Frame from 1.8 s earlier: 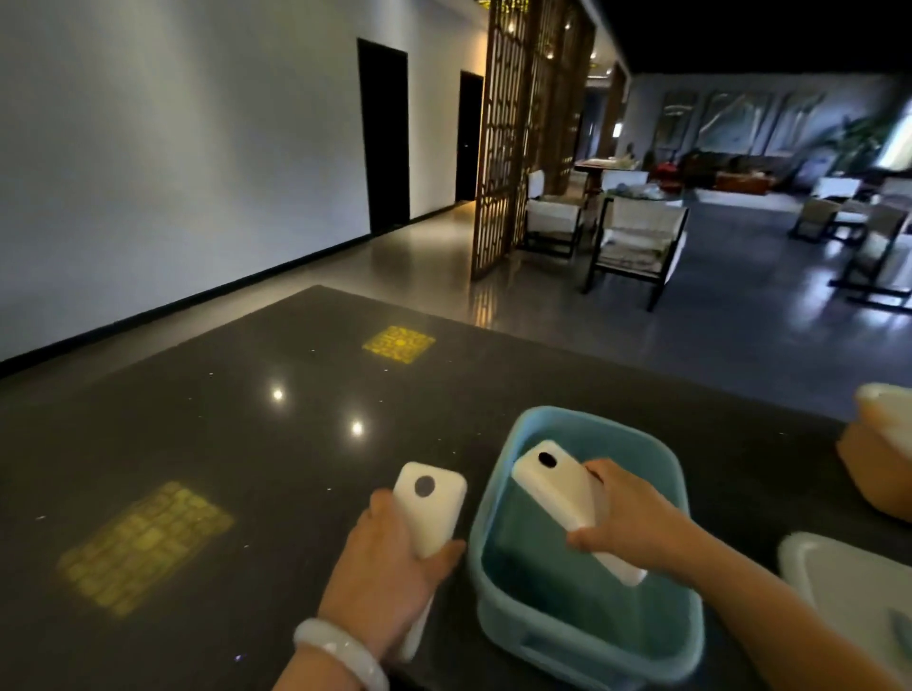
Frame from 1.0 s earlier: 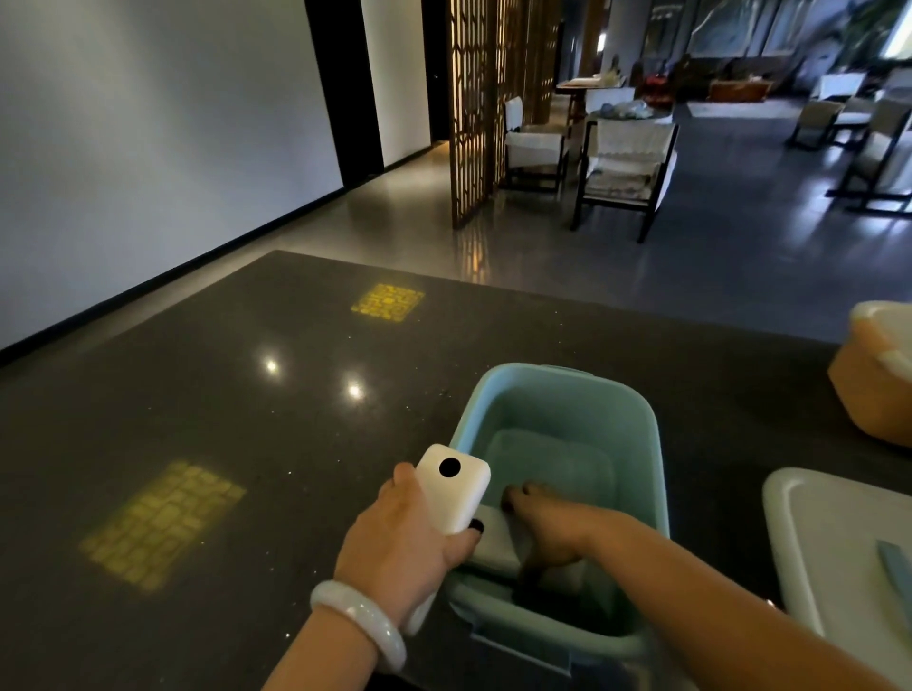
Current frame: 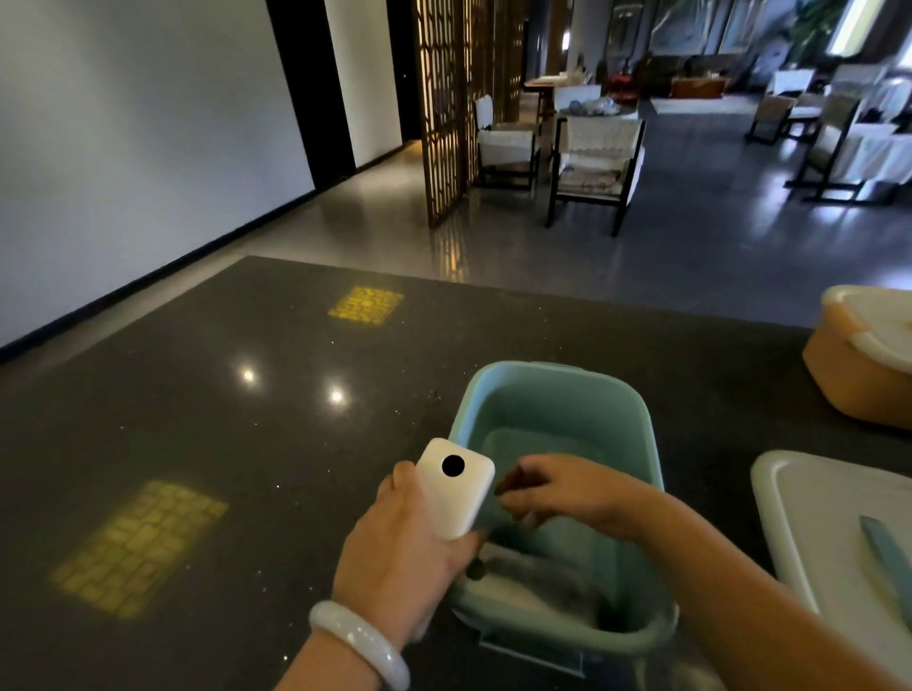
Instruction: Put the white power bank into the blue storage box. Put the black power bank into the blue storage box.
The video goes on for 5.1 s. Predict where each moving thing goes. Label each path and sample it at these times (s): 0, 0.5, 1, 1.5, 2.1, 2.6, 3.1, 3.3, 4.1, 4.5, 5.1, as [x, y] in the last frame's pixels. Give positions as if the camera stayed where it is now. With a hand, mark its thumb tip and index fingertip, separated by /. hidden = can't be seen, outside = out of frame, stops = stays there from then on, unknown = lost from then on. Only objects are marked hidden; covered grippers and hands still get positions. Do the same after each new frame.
white power bank: [442, 521] [506, 477] [530, 498] [520, 567] [528, 582] [527, 584] [526, 582] [525, 574] stops
left hand: [489, 523]/[427, 476] [494, 454]/[482, 435] [444, 463]/[432, 442] [439, 478]/[438, 472] [440, 479]/[447, 471] [442, 477]/[448, 490] [441, 480]/[450, 487] [437, 477]/[454, 491] outside outside outside
right hand: [499, 504]/[494, 491] [512, 420]/[500, 424] [525, 533]/[509, 453] [509, 587]/[492, 529] [511, 561]/[489, 532] [515, 567]/[488, 536] [511, 570]/[488, 537] [500, 519]/[483, 495] outside outside outside

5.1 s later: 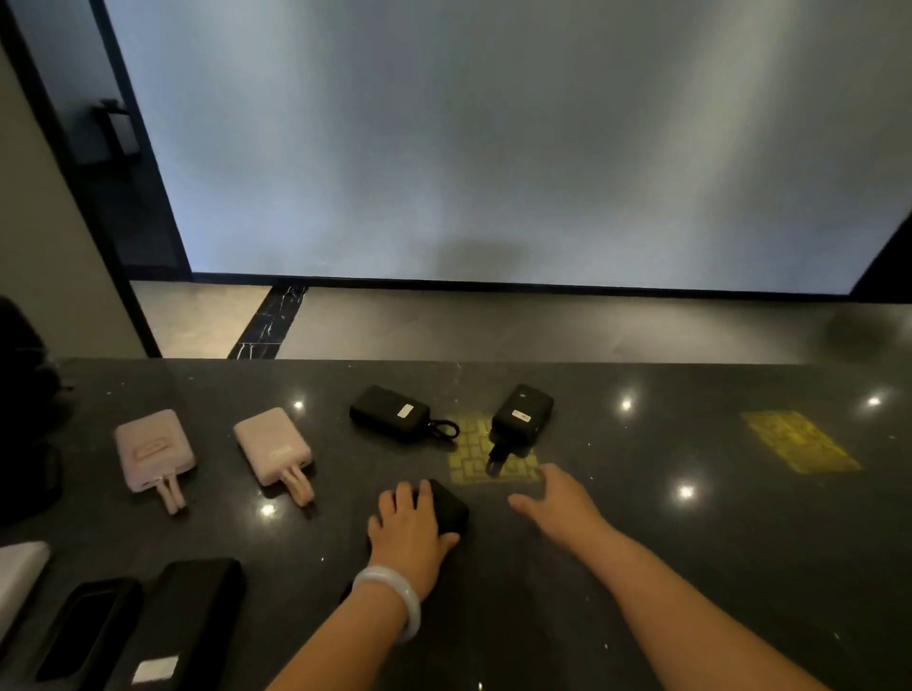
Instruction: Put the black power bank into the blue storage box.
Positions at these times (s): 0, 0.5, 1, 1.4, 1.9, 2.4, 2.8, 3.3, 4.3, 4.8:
black power bank: [522, 415] [517, 411] [539, 483] [675, 680] hidden hidden outside outside hidden hidden
large black power bank: [425, 520] [419, 497] [428, 505] [478, 622] outside hidden hidden hidden hidden hidden
left hand: [456, 531]/[428, 473] [457, 505]/[421, 455] [459, 520]/[423, 464] [509, 628]/[455, 553] outside unknown
right hand: [508, 498]/[537, 468] [488, 400]/[555, 392] [523, 511]/[558, 452] outside/[704, 625] unknown

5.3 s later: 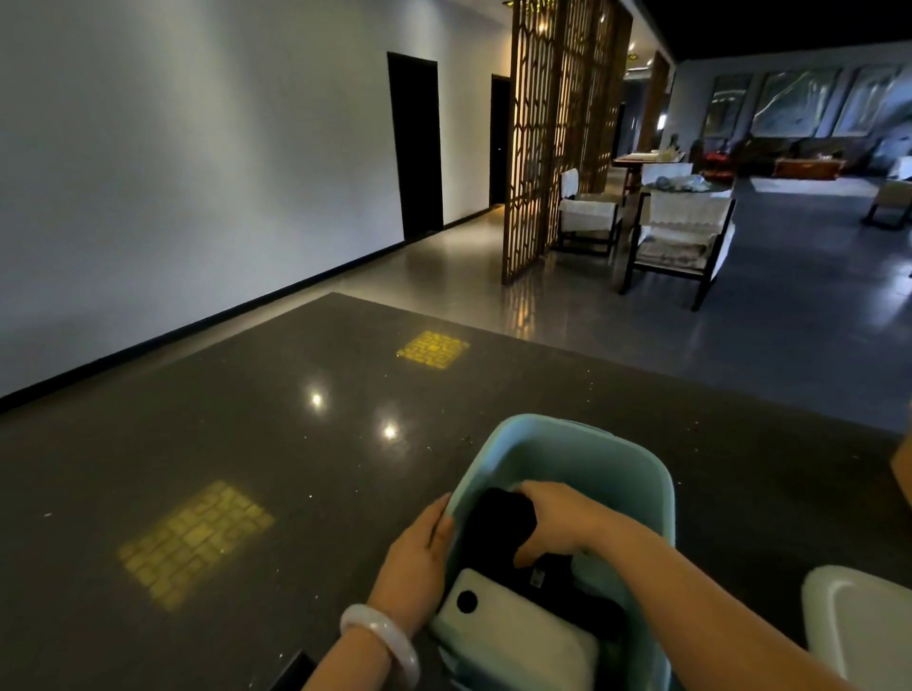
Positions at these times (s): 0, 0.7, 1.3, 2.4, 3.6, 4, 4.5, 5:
left hand: [453, 507]/[464, 490] [448, 507]/[454, 486] [447, 511]/[455, 486] outside outside outside outside outside
right hand: [514, 568]/[510, 508] [510, 537]/[507, 525] [507, 542]/[500, 527] [135, 543]/[116, 517] outside outside outside outside

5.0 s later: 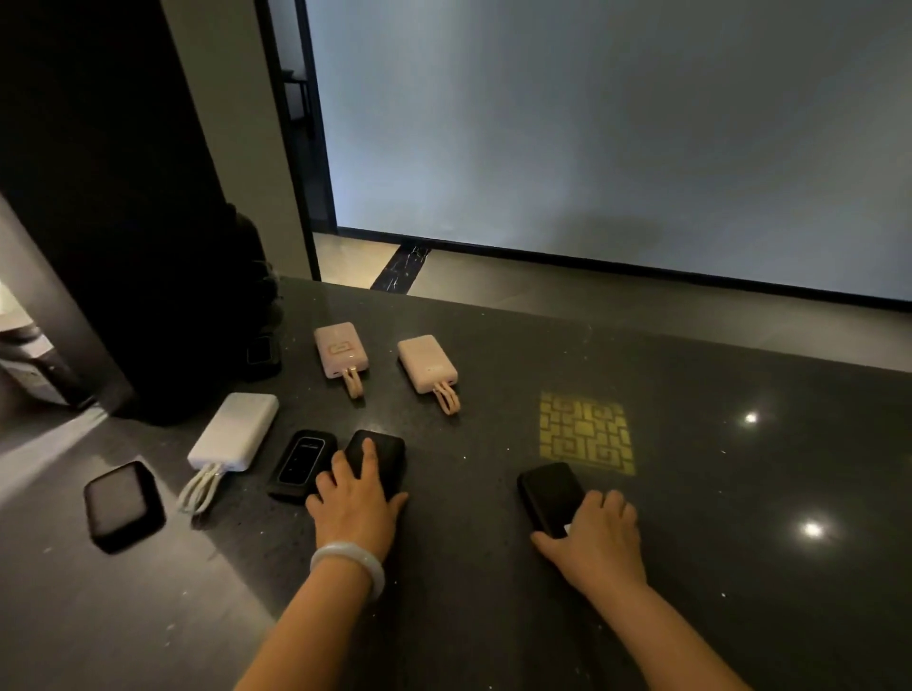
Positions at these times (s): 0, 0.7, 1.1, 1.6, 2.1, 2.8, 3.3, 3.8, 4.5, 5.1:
black power bank: [556, 500] outside hidden hidden hidden hidden hidden hidden hidden hidden
large black power bank: [368, 470] [761, 566] outside hidden hidden hidden hidden hidden hidden hidden
left hand: [405, 489]/[363, 434] [806, 611]/[760, 513] unknown
right hand: [531, 524]/[585, 490] outside unknown

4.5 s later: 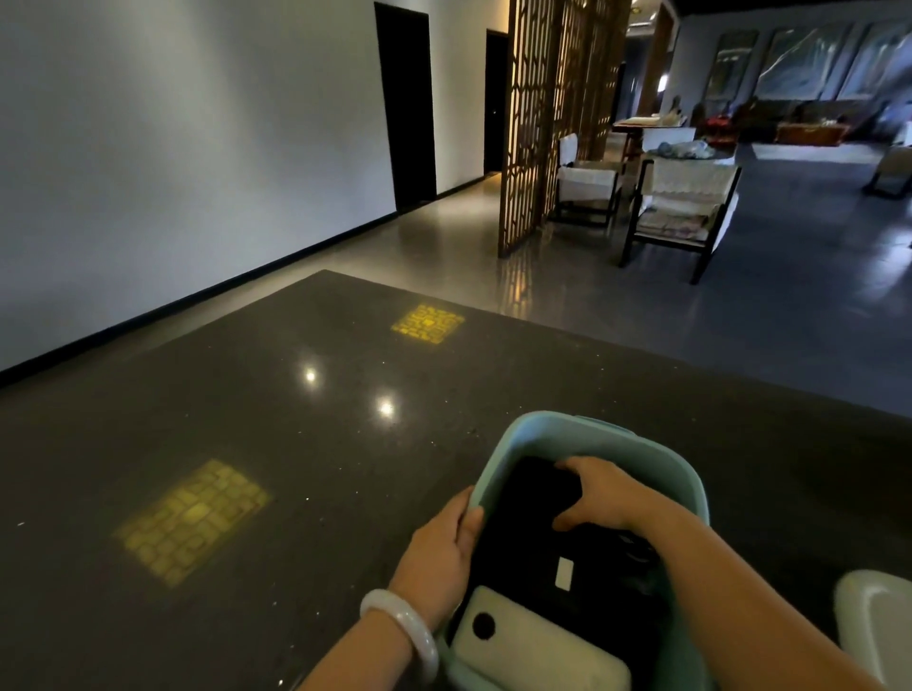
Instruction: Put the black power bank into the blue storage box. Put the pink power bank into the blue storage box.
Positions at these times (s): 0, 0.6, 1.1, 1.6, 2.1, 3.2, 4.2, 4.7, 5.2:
pink power bank: outside outside outside outside outside outside outside outside [262, 471]
pink power bank with sticker: hidden hidden hidden hidden outside outside outside outside [126, 527]
left hand: [481, 499]/[494, 480] [478, 503]/[491, 484] [478, 503]/[489, 482] [427, 501]/[429, 479] outside outside outside outside [160, 543]/[113, 486]
right hand: [554, 527]/[547, 478] [555, 521]/[537, 479] [554, 522]/[536, 480] [502, 451]/[492, 420] [126, 579]/[103, 557] outside outside outside [267, 519]/[308, 428]

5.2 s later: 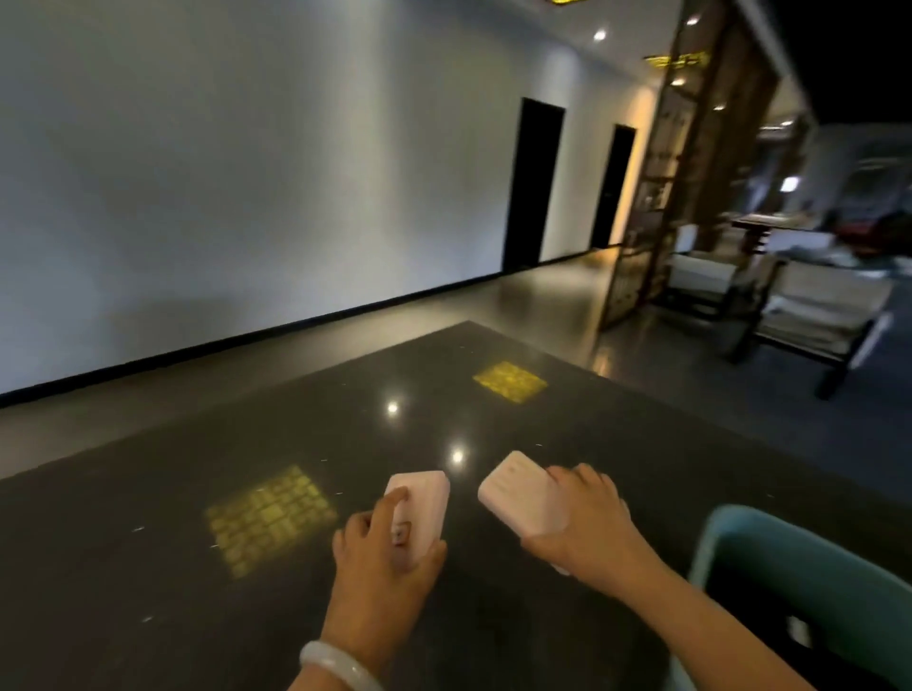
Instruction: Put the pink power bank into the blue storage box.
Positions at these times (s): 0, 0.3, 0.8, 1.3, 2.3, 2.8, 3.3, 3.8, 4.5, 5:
pink power bank: [527, 499] [714, 553] [763, 609] [745, 647] [809, 672] stops
pink power bank with sticker: [413, 517] [597, 555] [688, 584] [691, 590] [742, 584] [805, 622] [788, 562] [759, 588] [744, 594] [745, 595]
left hand: [441, 539]/[406, 481] [626, 584]/[590, 518] [732, 625]/[676, 539] [730, 627]/[676, 534] [791, 618]/[706, 509] [774, 568]/[774, 547] [722, 556]/[699, 525] [700, 587]/[695, 550] stops
right hand: [516, 542]/[540, 469] [703, 587]/[729, 527] [761, 651]/[760, 582] outside/[734, 600] [771, 581]/[748, 569] [818, 580]/[791, 558] [775, 582]/[781, 526] [755, 608]/[744, 566] [748, 577]/[734, 562] [747, 578]/[734, 561]

